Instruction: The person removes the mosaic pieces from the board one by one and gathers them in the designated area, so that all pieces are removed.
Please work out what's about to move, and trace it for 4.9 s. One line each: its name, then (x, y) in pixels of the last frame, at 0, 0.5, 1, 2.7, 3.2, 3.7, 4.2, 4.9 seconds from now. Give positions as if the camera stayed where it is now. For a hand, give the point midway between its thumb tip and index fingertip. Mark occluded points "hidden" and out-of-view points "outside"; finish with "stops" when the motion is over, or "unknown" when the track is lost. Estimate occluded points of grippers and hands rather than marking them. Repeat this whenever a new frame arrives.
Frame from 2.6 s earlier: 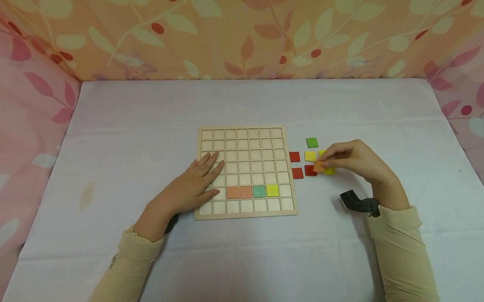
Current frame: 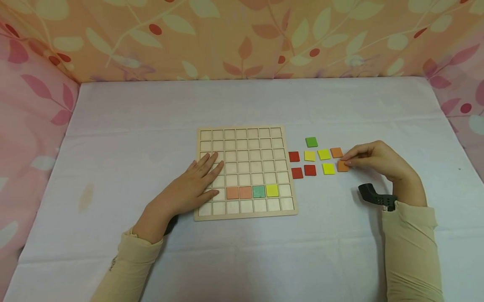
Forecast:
right hand: (345, 162) (346, 161) (346, 160) (312, 166) (305, 170) (298, 173) (290, 176) (271, 180)

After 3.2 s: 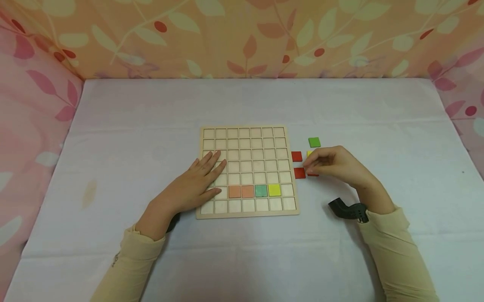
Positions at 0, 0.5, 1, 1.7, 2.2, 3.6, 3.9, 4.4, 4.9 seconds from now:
right hand: (307, 170) (301, 173) (293, 176) (274, 180) (258, 184) (235, 190) (234, 191) (233, 191) (236, 186)

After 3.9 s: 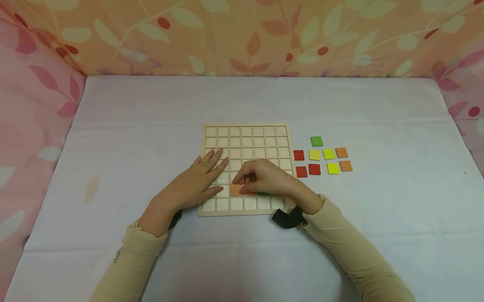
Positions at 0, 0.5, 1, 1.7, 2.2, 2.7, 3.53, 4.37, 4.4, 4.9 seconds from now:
orange square tile: (237, 190) (236, 191) (237, 187) (246, 183) (259, 181) (271, 182) (283, 182) (303, 179) (303, 179) (306, 183)
right hand: (236, 190) (235, 189) (238, 184) (246, 181) (260, 179) (272, 180) (285, 180) (305, 177) (306, 177) (308, 182)

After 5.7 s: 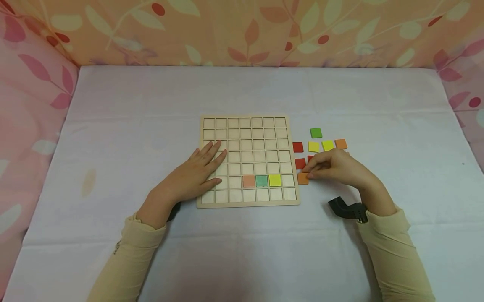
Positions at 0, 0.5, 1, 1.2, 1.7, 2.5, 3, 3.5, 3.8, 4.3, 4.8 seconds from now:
right hand: (306, 177) (306, 175) (301, 174) (298, 173) (282, 174) (260, 176) (254, 176) (250, 180) stops

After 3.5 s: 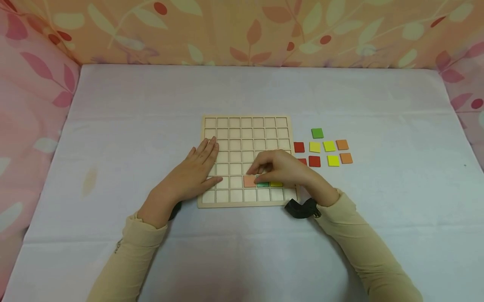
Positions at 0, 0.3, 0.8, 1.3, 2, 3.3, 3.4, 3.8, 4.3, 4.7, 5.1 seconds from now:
orange square tile: (250, 181) (249, 182) (249, 182) (250, 183) (253, 179) (265, 176) (267, 176) (272, 177) (277, 177) (282, 177) (286, 177)
right hand: (251, 180) (250, 181) (250, 181) (250, 181) (253, 176) (267, 173) (269, 173) (275, 174) (279, 174) (284, 175) (289, 175)

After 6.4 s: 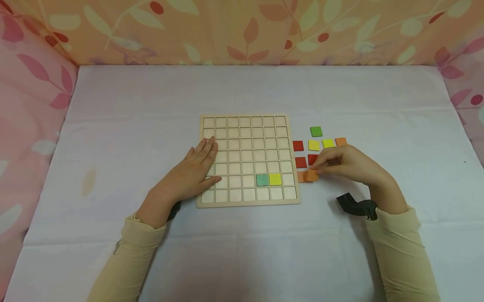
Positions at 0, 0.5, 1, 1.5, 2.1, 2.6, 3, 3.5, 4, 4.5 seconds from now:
right hand: (316, 172) (319, 173) (319, 174) (319, 171) (309, 170) (293, 171) (280, 174) (269, 177) (263, 180) (263, 181)

